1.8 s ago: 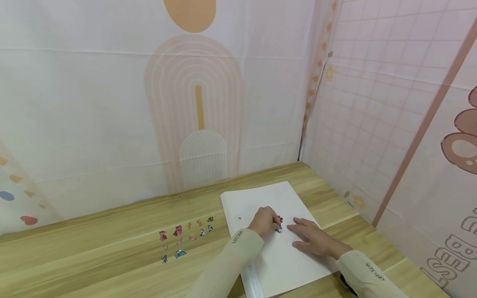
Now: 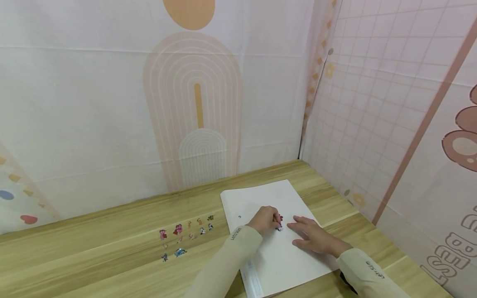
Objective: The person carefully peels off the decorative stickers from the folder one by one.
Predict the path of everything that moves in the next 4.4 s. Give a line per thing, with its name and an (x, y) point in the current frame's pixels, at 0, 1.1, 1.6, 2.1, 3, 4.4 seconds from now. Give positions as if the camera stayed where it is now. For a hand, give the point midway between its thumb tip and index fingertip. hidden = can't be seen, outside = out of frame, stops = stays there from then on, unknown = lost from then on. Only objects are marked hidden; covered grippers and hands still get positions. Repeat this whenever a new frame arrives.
blue cartoon sticker: (279, 228) (279, 229) (280, 228) (280, 228) (274, 226) (209, 239)
left hand: (268, 224) (268, 224) (269, 226) (268, 226) (262, 224) (196, 236)

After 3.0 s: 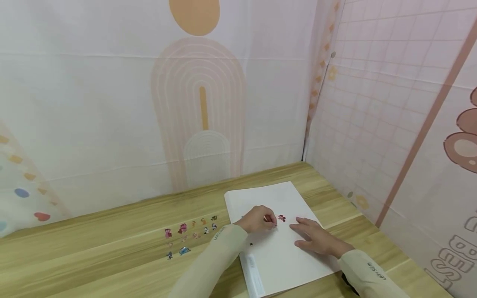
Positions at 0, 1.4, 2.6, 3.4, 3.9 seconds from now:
blue cartoon sticker: (276, 226) (212, 238) (200, 246) stops
left hand: (264, 225) (200, 235) (187, 241) stops

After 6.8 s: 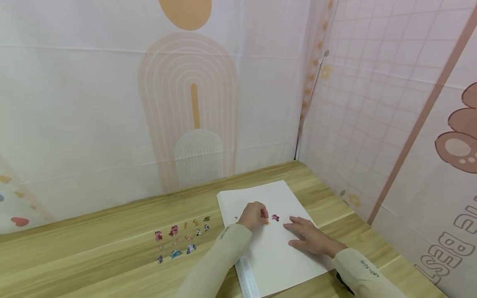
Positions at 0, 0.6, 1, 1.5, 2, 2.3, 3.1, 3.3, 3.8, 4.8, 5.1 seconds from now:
yellow cartoon sticker: (267, 221) (267, 221) (267, 221) (264, 218) (250, 220) (237, 223) (206, 240) stops
left hand: (256, 219) (256, 220) (255, 221) (250, 217) (237, 222) (224, 224) (195, 241) stops

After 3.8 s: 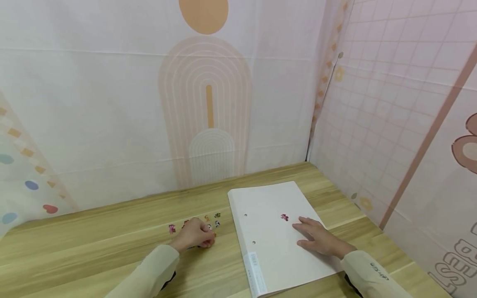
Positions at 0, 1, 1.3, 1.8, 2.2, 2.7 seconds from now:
left hand: (202, 238) (200, 238) (203, 236) (201, 234) (201, 227) (222, 218)

